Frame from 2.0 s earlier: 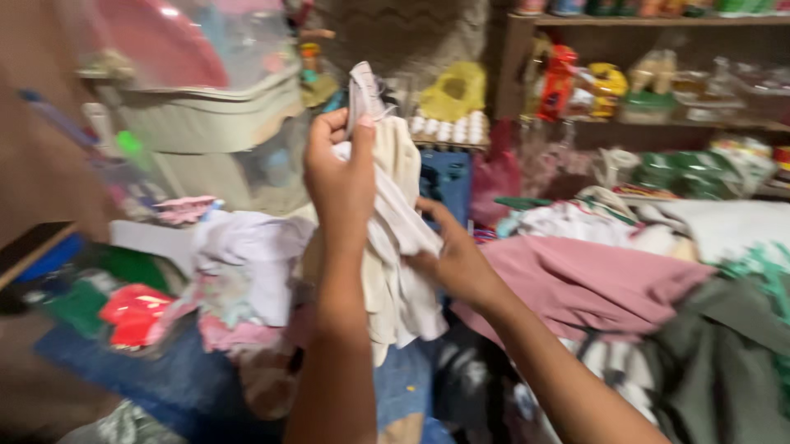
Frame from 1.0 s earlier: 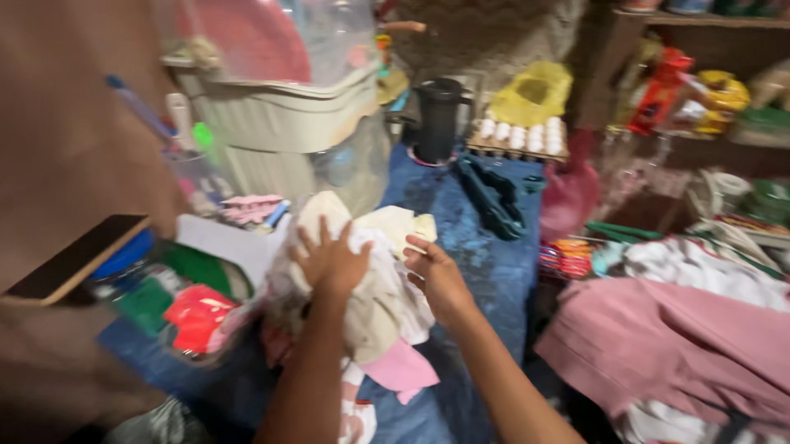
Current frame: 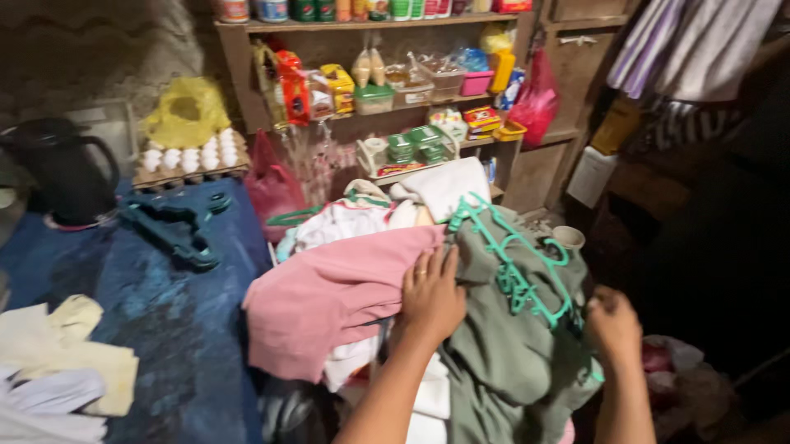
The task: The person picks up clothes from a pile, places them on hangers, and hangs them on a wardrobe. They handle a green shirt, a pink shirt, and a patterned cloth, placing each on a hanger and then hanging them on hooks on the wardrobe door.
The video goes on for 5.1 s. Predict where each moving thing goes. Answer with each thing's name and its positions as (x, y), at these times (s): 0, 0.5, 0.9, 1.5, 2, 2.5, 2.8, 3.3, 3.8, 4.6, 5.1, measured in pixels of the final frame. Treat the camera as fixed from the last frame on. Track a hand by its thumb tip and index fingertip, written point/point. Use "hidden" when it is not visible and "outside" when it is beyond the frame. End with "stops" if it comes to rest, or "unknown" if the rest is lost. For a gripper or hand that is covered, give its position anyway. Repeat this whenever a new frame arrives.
teal clip hanger: (518, 261) (560, 222) (359, 172) (68, 251) (90, 264) (82, 258) stops
pink shirt: (331, 294) (331, 294) (331, 294) (331, 294) (331, 294) (331, 294) (331, 294) (331, 294) (331, 294) (355, 298) (386, 329)
black plastic hanger: hidden (389, 350) (389, 350) (389, 350) (389, 350) (389, 350) (389, 350) (389, 350) (389, 350) (393, 345) (399, 275)
olive green shirt: (506, 339) (506, 339) (506, 339) (506, 339) (506, 339) (506, 339) (506, 339) (506, 339) (513, 314) (512, 328) (530, 322)
left hand: (461, 288)/(451, 245) (462, 275)/(441, 239) (386, 277)/(362, 251) (97, 297)/(82, 288) (99, 294)/(104, 290) (86, 272)/(60, 273) (216, 221)/(212, 208) (439, 273)/(424, 246) (470, 323)/(468, 308) (405, 302)/(399, 276) (424, 255)/(437, 260)
right hand: (595, 304)/(601, 296) (620, 273)/(615, 269) (438, 263)/(429, 240) (208, 300)/(203, 280) (197, 263)/(197, 249) (187, 235)/(183, 219) (255, 219)/(252, 204) (505, 220)/(501, 209) (495, 283)/(492, 268) (563, 257)/(564, 246) (462, 294)/(484, 240)

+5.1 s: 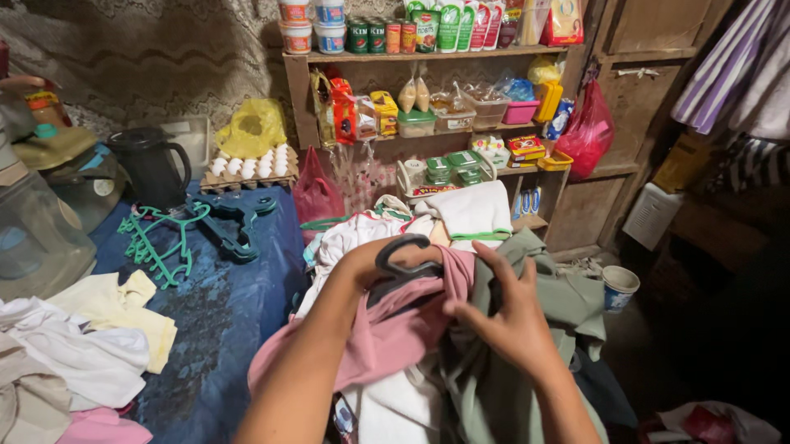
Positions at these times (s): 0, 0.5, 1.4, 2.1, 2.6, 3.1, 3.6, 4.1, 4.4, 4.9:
pink shirt: (389, 327) (407, 299) (335, 298) outside outside outside outside outside outside outside
black plastic hanger: (407, 277) (451, 246) (180, 236) (49, 436) outside outside (691, 397) outside outside outside
olive green shirt: (531, 339) (524, 349) (517, 432) outside outside outside outside outside outside outside
left hand: (431, 260)/(446, 268) (411, 245)/(419, 231) (122, 295)/(77, 260) unknown
right hand: (462, 300)/(488, 250) (519, 262)/(530, 243) (588, 332)/(588, 292) (716, 427)/(687, 384) outside outside outside/(779, 386) (779, 435)/(769, 443) outside outside

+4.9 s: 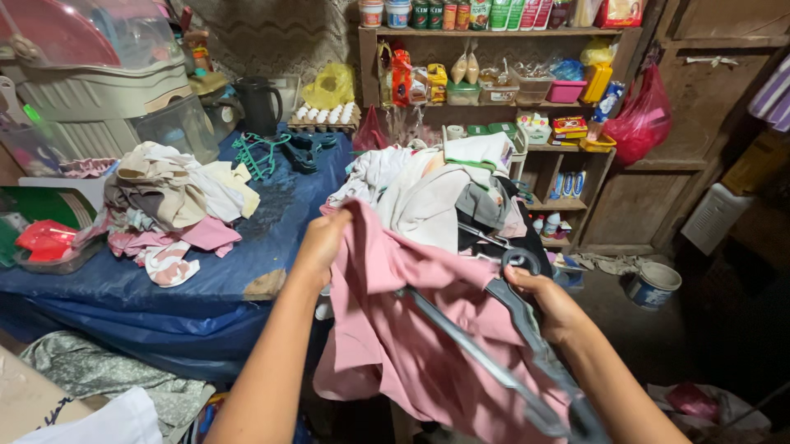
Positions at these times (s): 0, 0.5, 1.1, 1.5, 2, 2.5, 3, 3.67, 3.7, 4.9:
pink shirt: (413, 327) (369, 367) (375, 367) (296, 288) (316, 266) (347, 293) (384, 316) (174, 155) (170, 154) (218, 204)
black plastic hanger: (512, 327) (524, 273) (496, 218) (460, 199) (435, 189) stops
olive green shirt: (508, 362) (493, 366) (409, 317) (343, 240) (354, 219) (359, 180) (356, 207) (101, 164) (95, 168) (138, 232)
left hand: (342, 216)/(353, 223) (381, 272)/(371, 250) (348, 253)/(361, 246) (302, 171)/(316, 164) (315, 161)/(327, 152) (340, 180)/(346, 176) (367, 279)/(291, 218) (136, 108)/(137, 71) (137, 109)/(137, 75) (357, 161)/(358, 144)
right hand: (510, 270)/(503, 279) (541, 243)/(526, 256) (534, 218)/(523, 222) (496, 183)/(484, 183) (472, 203)/(471, 202) (388, 253)/(392, 231) (373, 206)/(363, 197) (261, 150)/(260, 142) (254, 150)/(255, 143) (390, 121)/(399, 115)

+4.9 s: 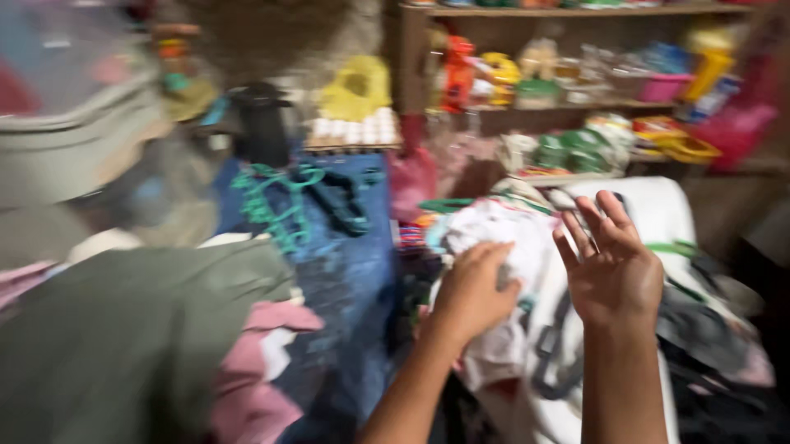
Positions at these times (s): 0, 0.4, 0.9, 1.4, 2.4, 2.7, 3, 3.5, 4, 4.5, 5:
pink shirt: (253, 370) (253, 370) (253, 370) (253, 370) (253, 370) (253, 370) (253, 370) (253, 370) (238, 404) (572, 322) (688, 438)
black plastic hanger: (558, 333) (632, 270) (573, 241) (448, 254) (361, 171) (353, 179) (307, 238) (229, 180) (249, 256) (468, 258) (717, 261)
olive green shirt: (123, 345) (123, 345) (123, 345) (123, 345) (123, 345) (84, 339) (32, 384) outside outside outside outside
left hand: (519, 281)/(512, 243) (635, 352)/(623, 306) (539, 262)/(540, 249) (391, 248)/(386, 231) (363, 221)/(349, 204) (280, 279)/(241, 234) (137, 241)/(142, 238) outside outside outside (496, 432)/(510, 392)
right hand: (608, 221)/(602, 195) (748, 282)/(745, 257) (688, 240)/(686, 213) (469, 256)/(466, 232) (391, 231)/(392, 204) (394, 235)/(389, 206) (353, 286)/(348, 256) (251, 327)/(230, 274) (253, 336)/(251, 335) (630, 160)/(592, 148) (677, 334)/(663, 305)

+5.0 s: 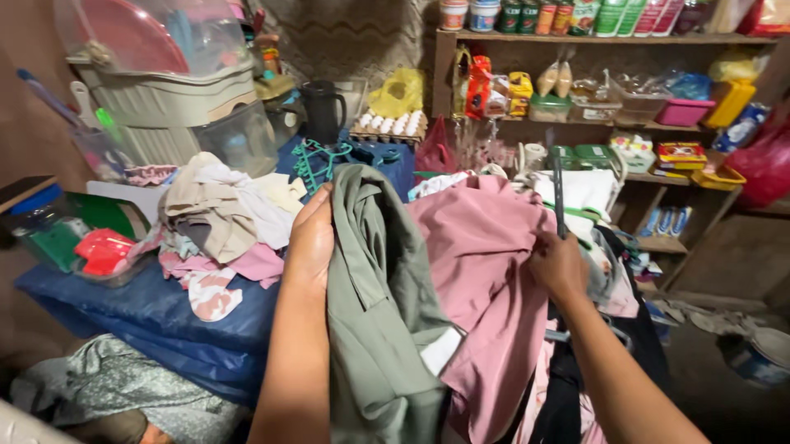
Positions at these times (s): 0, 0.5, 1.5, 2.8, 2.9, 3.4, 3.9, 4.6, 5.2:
pink shirt: (488, 277) (459, 283) stops
black plastic hanger: (558, 191) (482, 135) (534, 199) (459, 244) (462, 246) (474, 232) (422, 207) (507, 186) (634, 188)
olive green shirt: (383, 308) (417, 306) (391, 295) (398, 260) (398, 255) (374, 293) (394, 292) (437, 299) (498, 304)
left hand: (336, 189)/(349, 178) (400, 174)/(402, 168) (366, 148)/(376, 154) (427, 177)/(433, 154) (427, 185)/(432, 166) (393, 168)/(413, 142) (371, 169)/(370, 149) (444, 208)/(451, 176) (456, 255)/(437, 235)
right hand: (540, 250)/(538, 232) (460, 225)/(464, 240) (524, 234)/(536, 215) (459, 246)/(449, 223) (465, 247)/(452, 229) (436, 277)/(430, 266) (519, 229)/(522, 223) (513, 159)/(502, 162) (672, 142)/(643, 151)

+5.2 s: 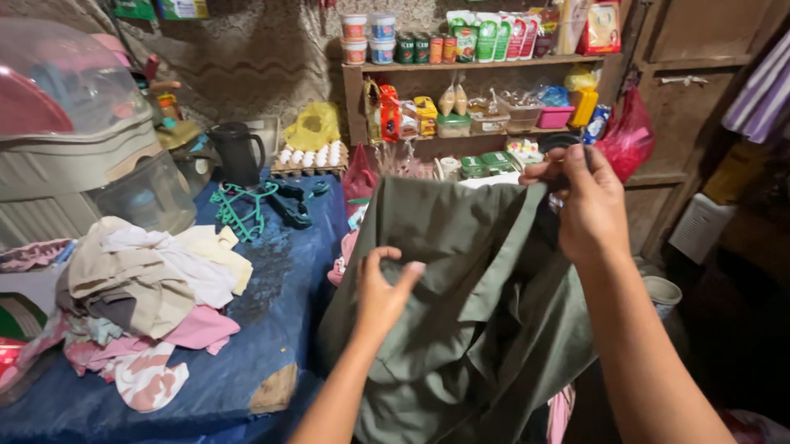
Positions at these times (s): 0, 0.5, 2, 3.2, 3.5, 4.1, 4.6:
black plastic hanger: (555, 185) (638, 227) (560, 279) (537, 240) (543, 235) (353, 353) outside
olive green shirt: (463, 308) (501, 327) (516, 375) (542, 356) (549, 361) outside outside
left hand: (413, 272)/(390, 258) (386, 241)/(384, 241) (517, 281)/(517, 253) (546, 240)/(515, 202) (560, 238)/(535, 203) outside outside
right hand: (576, 145)/(555, 155) (683, 171)/(651, 185) (655, 254)/(655, 242) (666, 243)/(657, 242) (613, 269)/(611, 250) (436, 316)/(434, 314) outside

